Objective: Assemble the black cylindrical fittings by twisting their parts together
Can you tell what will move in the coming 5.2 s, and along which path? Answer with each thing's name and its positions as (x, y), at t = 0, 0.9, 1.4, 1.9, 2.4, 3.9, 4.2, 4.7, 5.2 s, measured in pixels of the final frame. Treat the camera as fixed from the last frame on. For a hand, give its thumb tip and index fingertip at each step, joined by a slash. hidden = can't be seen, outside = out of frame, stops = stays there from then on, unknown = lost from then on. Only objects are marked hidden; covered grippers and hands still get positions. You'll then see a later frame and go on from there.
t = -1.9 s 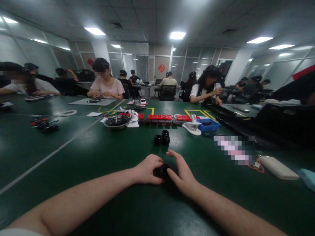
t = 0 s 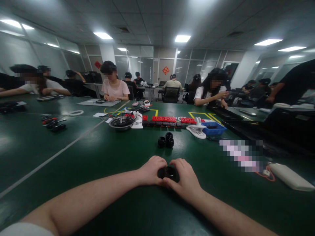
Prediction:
right hand: (167, 177)/(170, 167) (169, 183)/(160, 167) (169, 175)/(172, 160) (171, 178)/(167, 164) (174, 187)/(160, 172) (167, 184)/(162, 167) (169, 188)/(163, 173) (167, 176)/(171, 168) (172, 178)/(166, 166)

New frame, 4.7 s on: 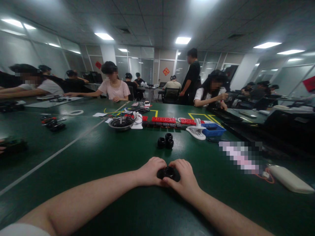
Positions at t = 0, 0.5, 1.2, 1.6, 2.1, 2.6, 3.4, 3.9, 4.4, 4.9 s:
right hand: (166, 177)/(170, 169) (171, 179)/(165, 167) (168, 187)/(167, 176) (167, 176)/(171, 170) (172, 183)/(162, 179) (167, 175)/(171, 165) (173, 182)/(162, 171) (171, 181)/(166, 175) (168, 177)/(166, 169) (168, 184)/(163, 181)

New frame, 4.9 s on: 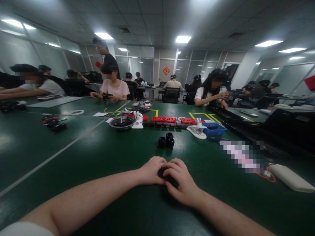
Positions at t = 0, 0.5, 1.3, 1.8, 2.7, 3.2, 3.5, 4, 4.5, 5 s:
right hand: (169, 183)/(164, 180) (173, 174)/(171, 166) (172, 178)/(164, 169) (171, 183)/(166, 186) (170, 175)/(170, 169) (171, 188)/(165, 184) (170, 190)/(169, 192) (169, 173)/(172, 167) (172, 179)/(164, 169) (170, 185)/(167, 184)

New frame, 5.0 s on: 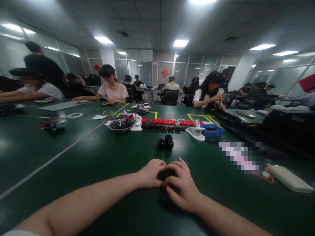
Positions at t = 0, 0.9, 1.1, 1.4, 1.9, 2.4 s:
right hand: (170, 188)/(166, 187) (173, 182)/(164, 172) (170, 185)/(163, 176) (171, 187)/(163, 183) (174, 173)/(173, 165) (170, 177)/(167, 171)

